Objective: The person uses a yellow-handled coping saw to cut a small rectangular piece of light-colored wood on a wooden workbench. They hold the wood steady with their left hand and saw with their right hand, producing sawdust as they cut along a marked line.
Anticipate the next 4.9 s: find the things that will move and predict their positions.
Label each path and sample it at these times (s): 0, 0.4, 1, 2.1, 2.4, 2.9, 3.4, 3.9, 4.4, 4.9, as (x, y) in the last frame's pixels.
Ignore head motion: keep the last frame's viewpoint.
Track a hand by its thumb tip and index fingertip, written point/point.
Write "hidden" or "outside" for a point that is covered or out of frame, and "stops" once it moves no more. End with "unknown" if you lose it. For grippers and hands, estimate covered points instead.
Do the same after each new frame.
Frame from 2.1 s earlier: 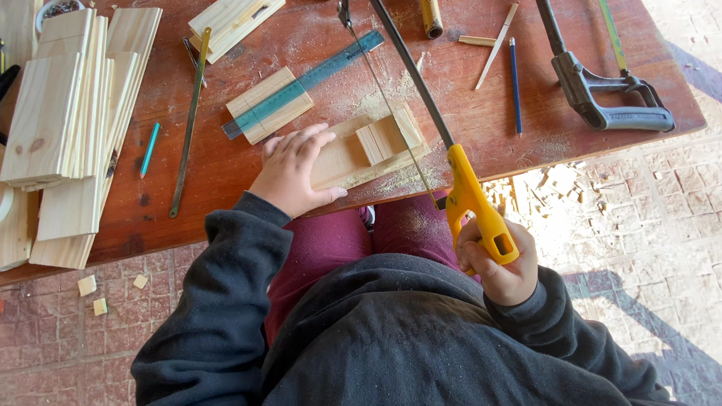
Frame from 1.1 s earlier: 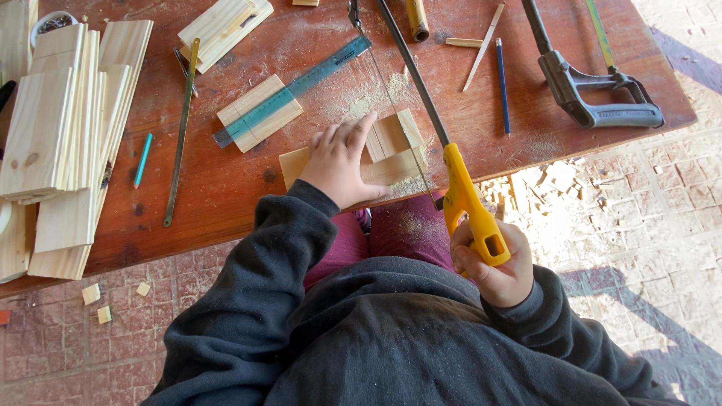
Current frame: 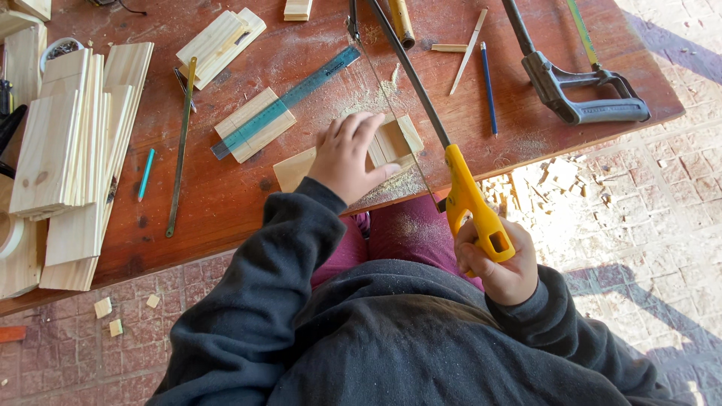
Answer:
yellow-handled saw: (455, 156) (460, 152) (455, 166) (466, 162) (449, 112) (443, 118) (446, 116) (442, 115) (445, 112) (444, 106)
long pale wooden backing board: (350, 157) (335, 161) (323, 166) stops
left hand: (395, 166)/(381, 117) (401, 159)/(393, 125) (404, 159)/(395, 129) stops
right hand: (469, 261)/(460, 249) (475, 256)/(465, 246) (460, 253)/(465, 264) (476, 247)/(472, 255) (457, 193)/(456, 200) (450, 200)/(448, 206) (452, 200)/(448, 204) (449, 199)/(446, 201) (451, 198)/(450, 202) (449, 192)/(449, 196)

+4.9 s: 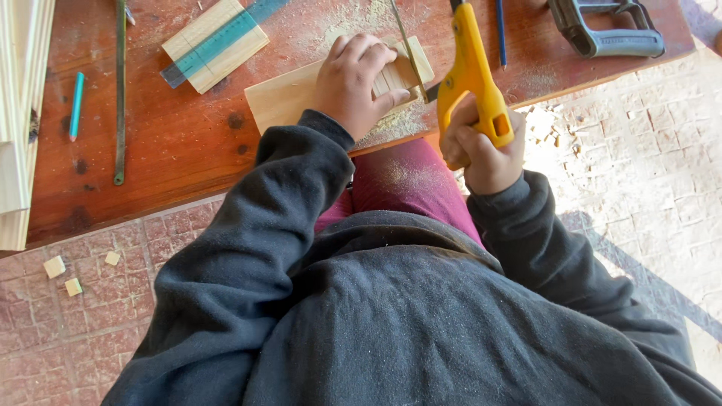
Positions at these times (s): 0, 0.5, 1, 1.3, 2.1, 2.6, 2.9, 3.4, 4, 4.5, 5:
yellow-handled saw: (465, 20) (465, 30) (466, 46) (463, 37) (448, 69) (397, 61) (385, 77) (395, 94) (409, 74) (402, 64) (391, 51)
small wood piece with marked lines: (395, 70) (391, 62) (390, 60) (391, 68) (383, 66) (343, 81) (341, 84) (337, 90) (342, 86) stops
left hand: (410, 91)/(392, 57) (404, 86)/(386, 52) (400, 82)/(382, 48) (402, 91)/(388, 58) (391, 91)/(382, 49) (345, 108)/(333, 72) (343, 117)/(329, 67) (344, 117)/(321, 68) (346, 116)/(324, 70) (351, 112)/(324, 70) (351, 114)/(323, 70)
right hand: (460, 131)/(460, 135) (463, 144)/(460, 152) (467, 162)/(461, 175) (459, 142)/(456, 146) (459, 178)/(452, 174) (420, 184)/(414, 178) (407, 197)/(402, 186) (410, 211)/(404, 199) (440, 188)/(431, 166) (430, 158)/(434, 153) (416, 151)/(431, 148)

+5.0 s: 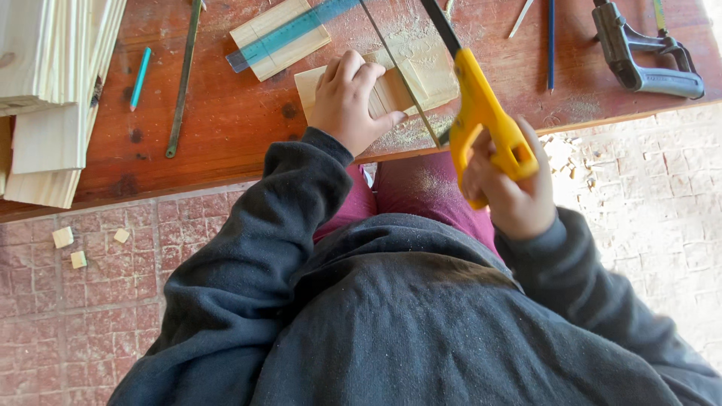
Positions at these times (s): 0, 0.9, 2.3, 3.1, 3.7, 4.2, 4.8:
yellow-handled saw: (466, 60) (449, 41) (457, 46) (452, 38) (460, 55) (457, 49) (459, 48)
small wood piece with marked lines: (396, 89) (393, 84) (393, 75) stops
left hand: (400, 117)/(380, 73) (400, 108)/(377, 67) (401, 101)/(377, 55) stops
right hand: (474, 156)/(490, 155) (465, 142)/(460, 125) (466, 144)/(461, 131) (461, 137)/(453, 126) (473, 163)/(455, 144) (468, 160)/(447, 136) (470, 164)/(453, 145)

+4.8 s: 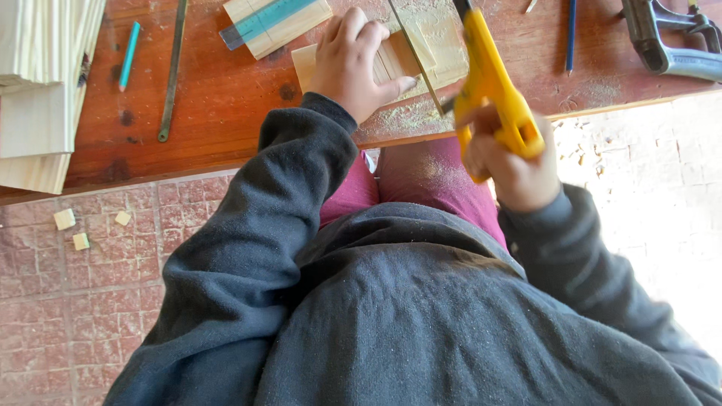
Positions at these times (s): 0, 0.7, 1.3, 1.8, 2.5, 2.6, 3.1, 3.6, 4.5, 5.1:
yellow-handled saw: (475, 24) (464, 22) (467, 14) (481, 22) (470, 14) (473, 23) (477, 11) (522, 13) (537, 36) (508, 54)
small wood piece with marked lines: (404, 54) (405, 58) (404, 57) (404, 55) (400, 55) (400, 51) (397, 49) (384, 33) (376, 51) (399, 44)
left hand: (412, 82)/(384, 36) (413, 85)/(383, 42) (415, 87)/(386, 42) (408, 84)/(381, 38) (407, 83)/(380, 39) (410, 77)/(377, 40) (407, 77)/(374, 41) (353, 60)/(376, 11) (389, 30)/outside (383, 82)/(380, 31)
right hand: (482, 153)/(464, 132) (471, 132)/(457, 129) (474, 127)/(460, 125) (489, 145)/(480, 144) (478, 134)/(464, 125) (486, 150)/(470, 141) (489, 128)/(474, 118) (509, 157)/(503, 150) (513, 165)/(505, 158) (490, 172)/(490, 172)

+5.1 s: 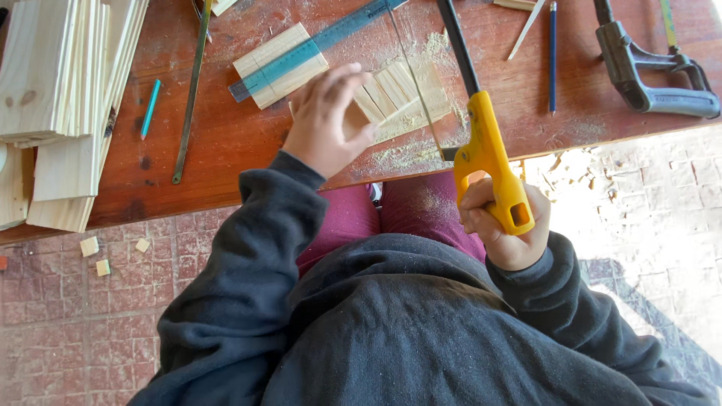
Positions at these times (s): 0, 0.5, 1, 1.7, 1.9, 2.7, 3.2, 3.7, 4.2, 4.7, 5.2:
yellow-handled saw: (479, 104) (421, 110) (419, 96) (409, 94) (421, 106) (399, 64) (419, 91) (425, 116) (408, 95) (413, 94) (426, 122)
left hand: (374, 125)/(368, 81) (368, 133)/(355, 102) (373, 127)/(355, 103) (374, 126)/(357, 107) (375, 128)/(358, 107) (375, 130)/(357, 106) (379, 133)/(361, 114) (375, 129)/(356, 110) (380, 126)/(355, 112) (379, 130)/(361, 106) (379, 128)/(361, 108)
right hand: (470, 211)/(470, 211) (434, 211)/(431, 207) (431, 201)/(429, 198) (423, 185)/(431, 203) (433, 195)/(439, 210) (408, 154)/(410, 162) (430, 181)/(436, 194) (433, 210)/(439, 219) (421, 187)/(421, 190) (423, 184)/(425, 194) (434, 215)/(431, 219)

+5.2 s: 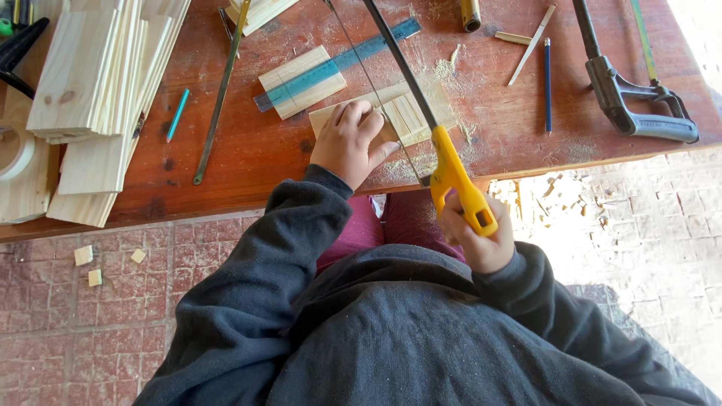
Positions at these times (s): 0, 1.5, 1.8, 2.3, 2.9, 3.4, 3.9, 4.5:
yellow-handled saw: (441, 135) (429, 110) (445, 143) (425, 91) (446, 142) (422, 107) (430, 118) (403, 91)
small wood piece with marked lines: (400, 118) (398, 116) (396, 114) (397, 116) (401, 117) (380, 97) (388, 107) (384, 109)
left hand: (393, 143)/(378, 124) (392, 140)/(375, 122) (390, 136)/(373, 119) (384, 142)/(377, 121) (388, 142)/(378, 120) (368, 126)/(357, 105) (377, 138)/(367, 116) (379, 135)/(365, 115)
right hand: (447, 220)/(443, 225) (439, 190)/(443, 203) (452, 221)/(458, 237) (434, 171)/(435, 177) (456, 241)/(452, 234) (438, 194)/(435, 196) (441, 202)/(440, 205) (414, 177)/(413, 187)

